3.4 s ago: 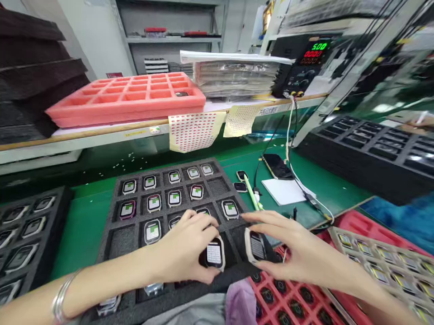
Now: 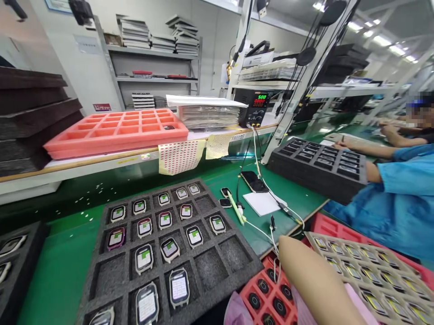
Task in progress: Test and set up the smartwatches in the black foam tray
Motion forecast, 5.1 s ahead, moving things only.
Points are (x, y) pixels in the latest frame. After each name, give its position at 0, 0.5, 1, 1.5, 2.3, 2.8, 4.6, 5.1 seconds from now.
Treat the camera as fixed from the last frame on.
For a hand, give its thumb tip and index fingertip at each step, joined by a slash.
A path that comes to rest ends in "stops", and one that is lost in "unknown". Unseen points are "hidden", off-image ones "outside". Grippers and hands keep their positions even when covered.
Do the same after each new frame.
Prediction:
silver square smartwatch: hidden hidden (190, 214) (189, 223) (188, 229) (187, 235) hidden hidden
silver square smartwatch: (179, 287) (179, 287) (179, 287) (179, 287) (179, 287) (179, 287) (175, 298) (171, 262)
silver square smartwatch: (147, 304) (147, 304) (147, 304) (147, 304) (147, 304) (147, 304) (147, 314) hidden

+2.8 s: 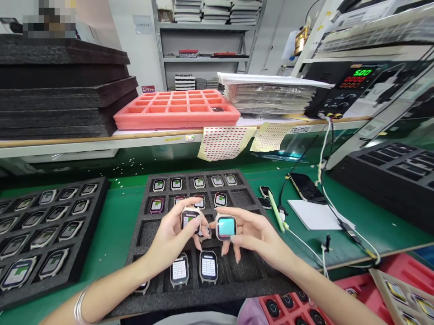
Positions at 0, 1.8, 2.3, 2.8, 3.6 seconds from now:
silver square smartwatch: (191, 220) hidden hidden (241, 265) (241, 265)
silver square smartwatch: (226, 227) hidden hidden (274, 266) (274, 266)
silver square smartwatch: (208, 266) (206, 279) (207, 246) (209, 212) (212, 208)
silver square smartwatch: (179, 270) (179, 281) hidden hidden (182, 206)
left hand: (201, 217)/(202, 199) (169, 283)/(179, 268) outside unknown
right hand: (230, 234)/(216, 208) (210, 289)/(207, 265) unknown

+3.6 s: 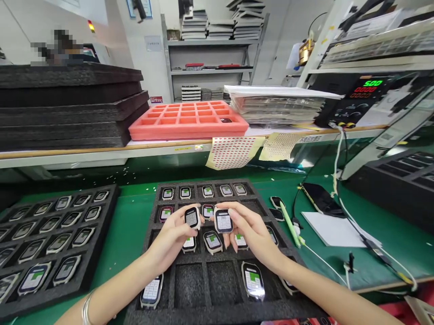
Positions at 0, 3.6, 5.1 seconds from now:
silver square smartwatch: (223, 220) (213, 219) (219, 229)
silver square smartwatch: (193, 218) hidden (179, 219)
right hand: (226, 210)/(216, 207) (218, 228)/(208, 203) (216, 221)/(208, 212)

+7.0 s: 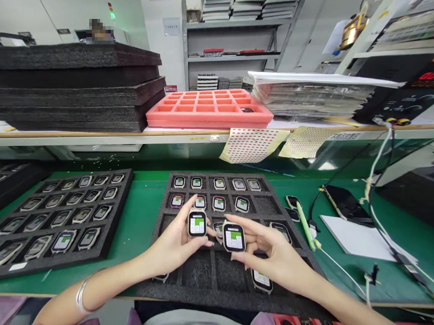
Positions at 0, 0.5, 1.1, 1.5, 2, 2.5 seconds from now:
silver square smartwatch: (234, 237) (229, 266) (231, 271) stops
silver square smartwatch: (197, 224) (198, 266) stops
silver square smartwatch: (161, 275) (163, 261) (146, 261) (182, 231) (202, 232) (198, 232)
left hand: (207, 238)/(201, 196) (167, 269)/(177, 254) (154, 268)/(159, 246) (198, 242)/(196, 210) (169, 186)/(170, 184) (169, 191)/(170, 189)
right hand: (235, 252)/(225, 216) (240, 272)/(223, 247) (193, 233)/(185, 224) (197, 216)/(188, 204) (207, 216)/(200, 218) (199, 244)/(196, 215)

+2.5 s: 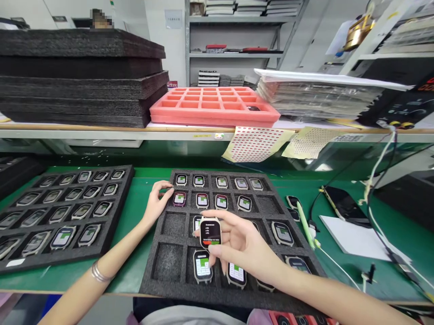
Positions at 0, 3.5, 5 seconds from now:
silver square smartwatch: (210, 233) (240, 213) hidden
right hand: (207, 244)/(202, 214) (233, 209)/(229, 197) unknown

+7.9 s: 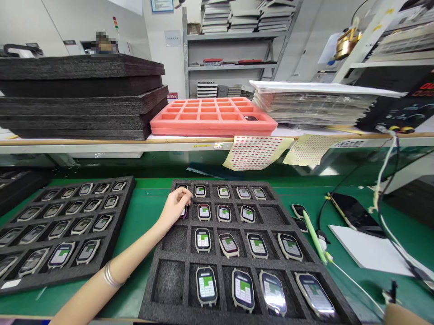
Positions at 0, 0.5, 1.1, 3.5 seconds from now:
black foam tray of smartwatches: (229, 246) (229, 246) (229, 246) (101, 224)
silver square smartwatch: (273, 292) (273, 292) (273, 292) (104, 257)
silver square smartwatch: (315, 293) (315, 293) hidden (125, 271)
silver square smartwatch: (243, 289) (243, 289) (243, 289) (84, 249)
silver square smartwatch: (207, 286) (207, 286) (207, 286) (48, 244)
silver square smartwatch: hidden hidden (238, 240) outside
left hand: (190, 194)/(192, 197) (192, 195)/(193, 199) (192, 196)/(193, 200) outside

